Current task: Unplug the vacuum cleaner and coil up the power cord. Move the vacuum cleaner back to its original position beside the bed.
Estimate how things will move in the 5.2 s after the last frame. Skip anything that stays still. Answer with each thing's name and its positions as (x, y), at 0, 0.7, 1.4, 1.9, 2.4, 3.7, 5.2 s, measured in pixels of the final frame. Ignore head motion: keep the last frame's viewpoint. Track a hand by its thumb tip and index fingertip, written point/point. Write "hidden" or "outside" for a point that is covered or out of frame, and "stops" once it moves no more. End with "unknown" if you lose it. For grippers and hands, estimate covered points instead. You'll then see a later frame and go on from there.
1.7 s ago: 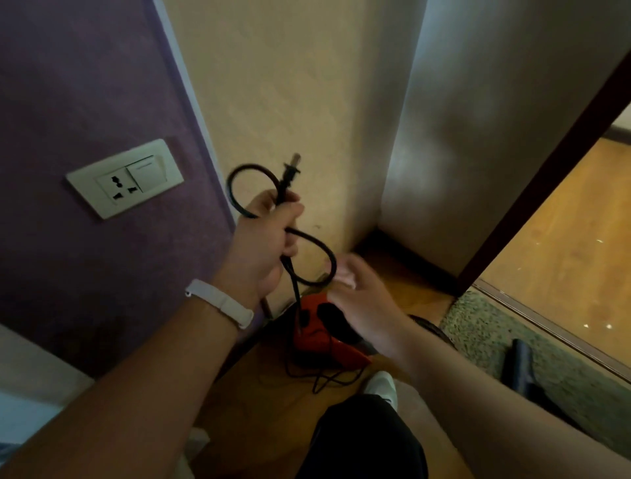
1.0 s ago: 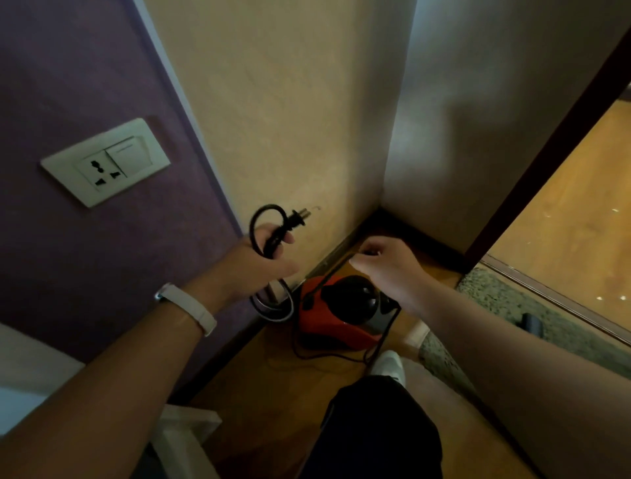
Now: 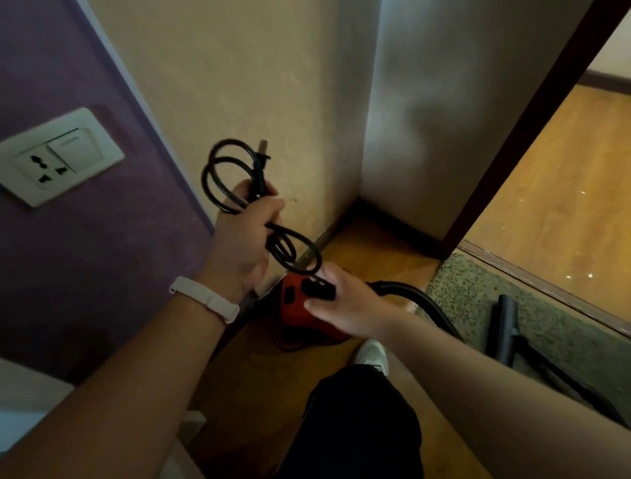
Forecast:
red and black vacuum cleaner: (308, 308) (308, 308) (308, 308) (308, 308) (308, 308) (338, 301) (449, 277)
black power cord with plug: (254, 205) (316, 256) (311, 225) (267, 222) (324, 274) (344, 272) (437, 204)
black vacuum hose with floor nozzle: (426, 304) (426, 304) (426, 304) (426, 304) (426, 304) (428, 309) outside
left hand: (280, 202)/(276, 195) (350, 286)/(349, 257) (327, 224)/(330, 225) (288, 225)/(287, 218) (337, 295)/(339, 277) (343, 285)/(339, 273) (460, 238)/(432, 224)
right hand: (303, 302)/(302, 280) (322, 229)/(326, 251) (350, 257)/(352, 236) (320, 279)/(321, 290) (335, 274)/(336, 275) (421, 325)/(430, 314) (625, 285)/outside

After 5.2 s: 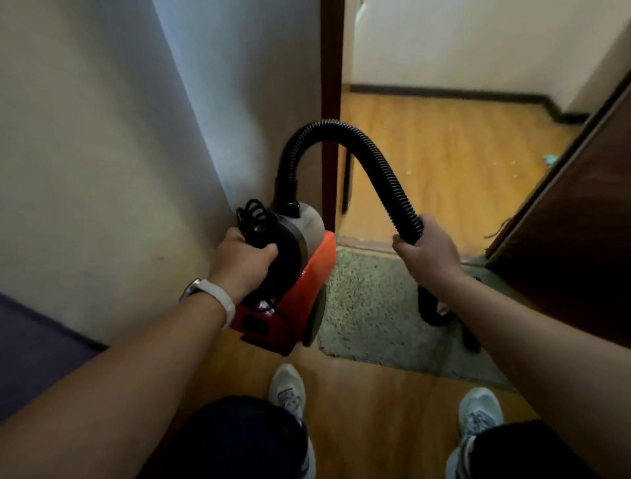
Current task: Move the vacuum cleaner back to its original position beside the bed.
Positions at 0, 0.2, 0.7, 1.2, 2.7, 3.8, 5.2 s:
red and black vacuum cleaner: (286, 277) (318, 287) (469, 238) outside hidden hidden hidden
black power cord with plug: (254, 222) (275, 193) (385, 162) outside hidden hidden hidden
black vacuum hose with floor nozzle: (385, 183) (458, 137) (576, 89) outside hidden hidden hidden
left hand: (279, 242)/(262, 238) (302, 225)/(296, 230) (424, 191)/(418, 192) outside unknown
right hand: (396, 235)/(407, 228) (447, 204)/(468, 195) (553, 148)/(545, 162) outside unknown

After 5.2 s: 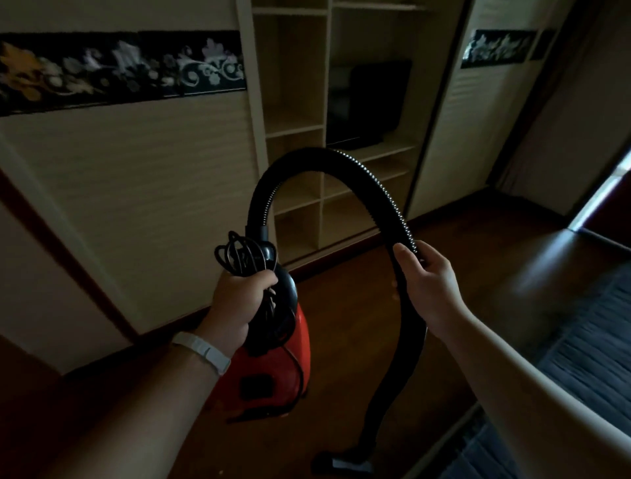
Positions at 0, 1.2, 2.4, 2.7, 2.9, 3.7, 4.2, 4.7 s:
red and black vacuum cleaner: (268, 346) (380, 181) (434, 133) (450, 129) (461, 129) (520, 122) (577, 125) (624, 131)
black power cord with plug: (246, 257) (378, 145) (443, 110) (459, 106) (470, 107) (535, 105) (591, 108) outside
black vacuum hose with floor nozzle: (390, 222) (453, 134) (505, 104) (521, 101) (529, 104) (592, 100) outside outside
left hand: (274, 278)/(275, 284) (388, 159)/(388, 160) (446, 122)/(445, 122) (462, 117)/(460, 117) (473, 117)/(472, 118) (534, 114)/(533, 114) (590, 116)/(589, 117) outside
right hand: (396, 246)/(395, 260) (452, 144)/(448, 149) (502, 113)/(495, 114) (518, 109)/(512, 111) (526, 110)/(521, 111) (587, 106)/(580, 109) outside outside

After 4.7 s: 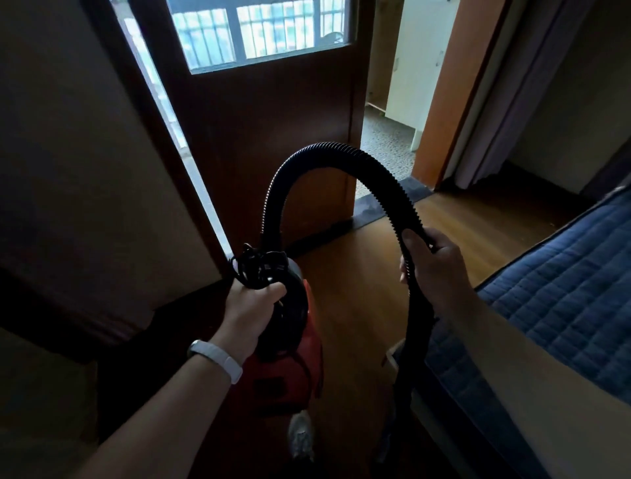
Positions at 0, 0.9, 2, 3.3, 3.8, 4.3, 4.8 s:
red and black vacuum cleaner: (282, 341) (332, 175) (425, 102) (546, 90) (574, 83) (593, 98) (600, 122)
black power cord with plug: (258, 269) (327, 140) (437, 81) (560, 73) (589, 70) (601, 87) (602, 115)
black vacuum hose with floor nozzle: (404, 217) (416, 115) (511, 56) outside outside outside outside
left hand: (281, 291)/(280, 284) (338, 155)/(337, 149) (440, 91)/(443, 89) (561, 81)/(562, 79) (590, 75)/(589, 76) (604, 94)/(604, 92) (606, 120)/(603, 120)
right hand: (404, 233)/(403, 249) (413, 125)/(411, 141) (507, 62)/(503, 75) outside/(630, 75) outside outside outside

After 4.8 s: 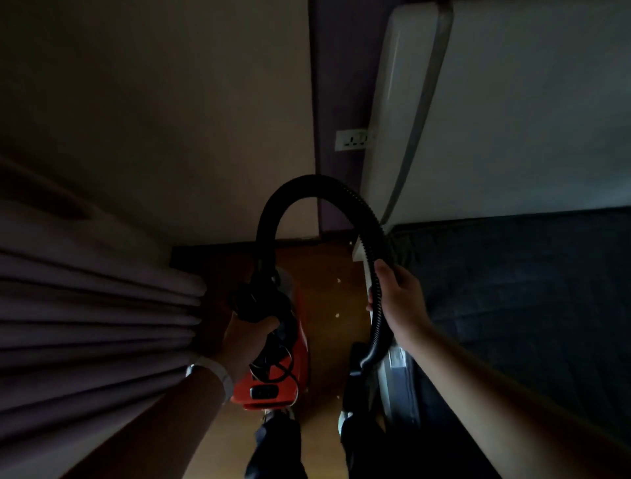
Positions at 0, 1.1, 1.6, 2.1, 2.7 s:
red and black vacuum cleaner: (273, 348) (313, 295) (326, 289) (333, 290) (333, 287)
black power cord with plug: (254, 301) (307, 270) (324, 264) (328, 264) (325, 270)
black vacuum hose with floor nozzle: (375, 242) (357, 236) (362, 245) (362, 250) (364, 258)
left hand: (276, 323)/(270, 312) (320, 278)/(309, 275) (338, 270)/(326, 264) (341, 269)/(324, 266) (339, 277)/(332, 271)
right hand: (375, 262)/(370, 279) (352, 240)/(354, 250) (356, 253)/(358, 258) (356, 257)/(359, 261) (358, 269)/(362, 261)

